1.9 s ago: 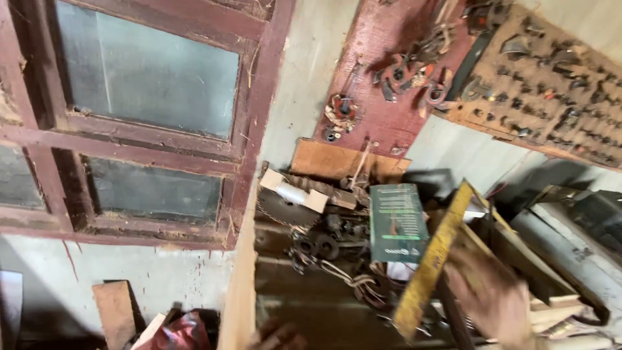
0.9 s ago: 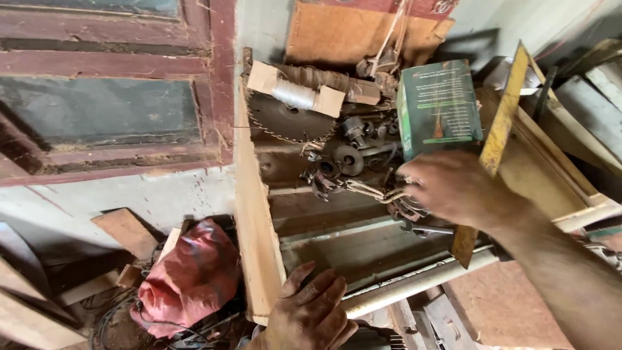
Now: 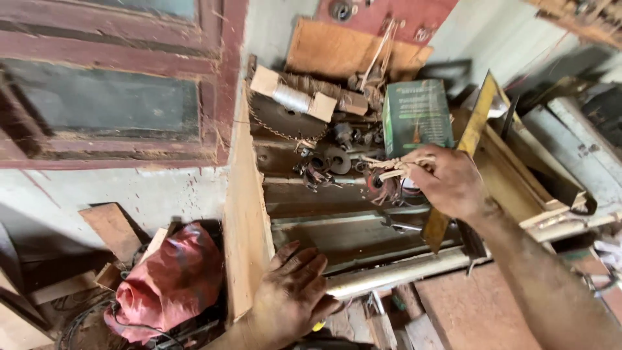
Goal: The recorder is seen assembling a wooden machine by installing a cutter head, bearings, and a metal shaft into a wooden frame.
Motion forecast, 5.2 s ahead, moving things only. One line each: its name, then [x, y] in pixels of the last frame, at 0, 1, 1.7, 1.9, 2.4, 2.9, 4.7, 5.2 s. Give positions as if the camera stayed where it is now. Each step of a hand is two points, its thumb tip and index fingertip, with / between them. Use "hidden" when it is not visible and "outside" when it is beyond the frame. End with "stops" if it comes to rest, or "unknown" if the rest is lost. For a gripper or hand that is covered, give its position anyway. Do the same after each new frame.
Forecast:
reddish winged cutter head: [385, 187] outside outside outside outside outside hidden outside
knotted beige cord: [397, 166] outside outside outside outside outside outside hidden
left hand: [338, 304]/[321, 280] outside outside outside outside outside outside [393, 341]/[397, 325]
right hand: [407, 171]/[407, 167] outside outside outside outside outside unknown

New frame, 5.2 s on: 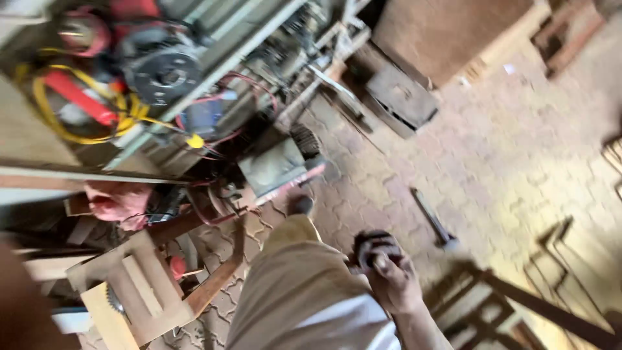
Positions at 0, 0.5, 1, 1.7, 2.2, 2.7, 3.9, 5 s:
reddish winged cutter head: [375, 249] [389, 251] [479, 337] outside outside outside outside outside
left hand: [130, 109]/[126, 89] [191, 146]/[194, 118] [456, 345]/[460, 316] outside outside outside outside outside
right hand: [385, 265]/[373, 254] [394, 256]/[382, 246] [476, 346]/[469, 319] outside outside outside outside outside

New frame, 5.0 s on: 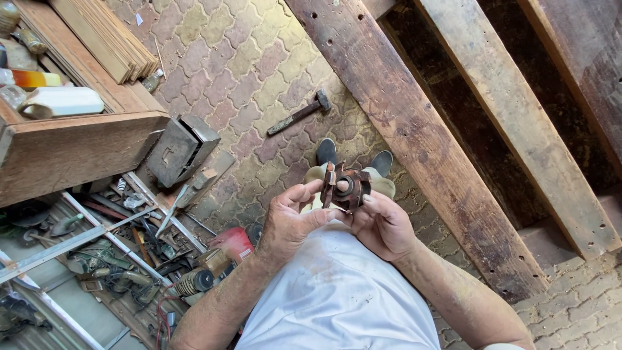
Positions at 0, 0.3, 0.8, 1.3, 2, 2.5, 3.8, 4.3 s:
reddish winged cutter head: [351, 188] [356, 189] [365, 187] [373, 191] [385, 211] [375, 226] [325, 281] [327, 291]
round metal bearing disc: [328, 186] [333, 186] [343, 184] [350, 189] [370, 209] [364, 226] [320, 280] [316, 295]
left hand: [330, 216]/[326, 184] [336, 215]/[330, 186] [342, 212]/[337, 193] [353, 219]/[345, 193] [373, 237]/[358, 204] [359, 235]/[358, 218] [314, 289]/[309, 287] [301, 307]/[312, 297]
right hand: [367, 196]/[341, 187] [364, 204]/[341, 189] [371, 203]/[348, 187] [382, 210]/[357, 191] [383, 238]/[369, 221] [372, 252]/[359, 236] [323, 292]/[315, 279] [322, 305]/[319, 290]

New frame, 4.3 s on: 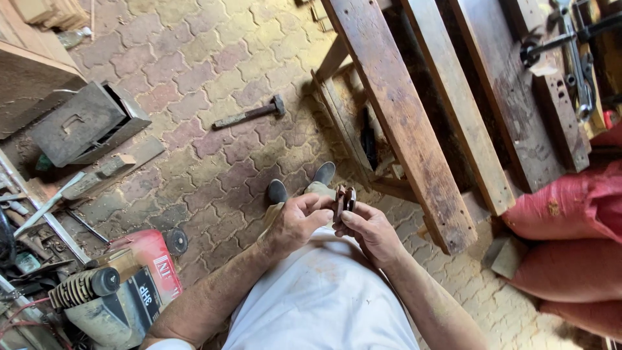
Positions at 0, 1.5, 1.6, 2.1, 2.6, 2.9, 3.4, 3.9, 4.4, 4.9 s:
reddish winged cutter head: [349, 202] [480, 131] [491, 120] [548, 52] [539, 55] [538, 56] [538, 54] [541, 46] [531, 51] [525, 50]
round metal bearing disc: [339, 205] [510, 116] [520, 105] [578, 32] [567, 36] [566, 38] [568, 36] [577, 28] [572, 27] [559, 31]
left hand: [328, 214]/[335, 208] [517, 114]/[515, 112] [530, 98]/[528, 98] [587, 23]/[582, 22] [573, 27]/[566, 27] [569, 25]/[563, 27] [570, 23]/[564, 26] [572, 13]/[568, 21] [545, 36]/[546, 34] [526, 24]/[523, 27]
right hand: [347, 213]/[336, 208] [512, 126]/[501, 122] [520, 112]/[511, 110] [573, 44]/[563, 47] [571, 45]/[563, 46] [573, 43]/[570, 45] [575, 42]/[572, 41] [565, 36]/[597, 29] [554, 44]/[584, 13] [541, 49]/[590, 5]

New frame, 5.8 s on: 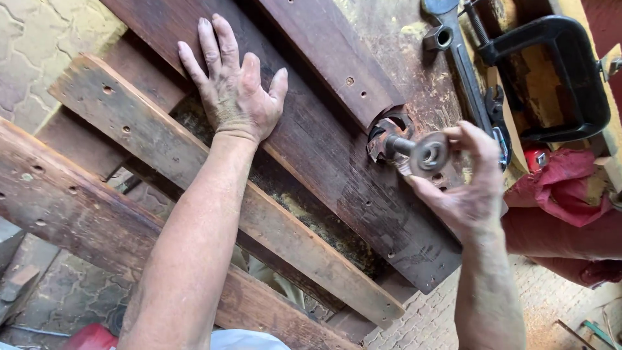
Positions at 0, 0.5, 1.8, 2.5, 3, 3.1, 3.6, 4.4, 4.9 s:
round metal bearing disc: [430, 155] [435, 195] [413, 197] [401, 200] [395, 200] [393, 198] [391, 203] [392, 210] [381, 202]
right hand: [413, 175]/[469, 123] [457, 219]/[433, 184] [428, 220]/[411, 193] [407, 223]/[398, 199] [407, 220]/[393, 195] [409, 218]/[390, 190] [412, 221]/[386, 193] [417, 230]/[385, 197] [356, 212]/[429, 205]

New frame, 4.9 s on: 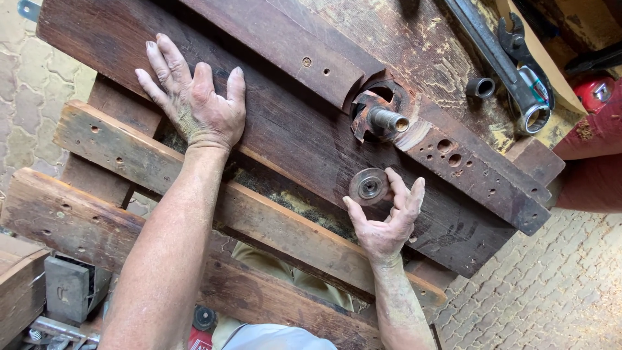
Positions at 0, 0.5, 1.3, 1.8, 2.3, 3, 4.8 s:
round metal bearing disc: [369, 187] [363, 181] [350, 200] [367, 182] [363, 181] [389, 128] [300, 122]
left hand: [238, 72]/[213, 83] [238, 73]/[213, 83] [237, 74]/[212, 84] [236, 74]/[213, 86] [236, 73]/[214, 83] [237, 73]/[217, 86] [226, 88]/[219, 80]
right hand: [348, 201]/[422, 181] [342, 195]/[409, 172] [344, 214]/[354, 201] [366, 195]/[390, 173] [351, 198]/[383, 164] [382, 155]/[455, 120] [281, 304]/[301, 287]

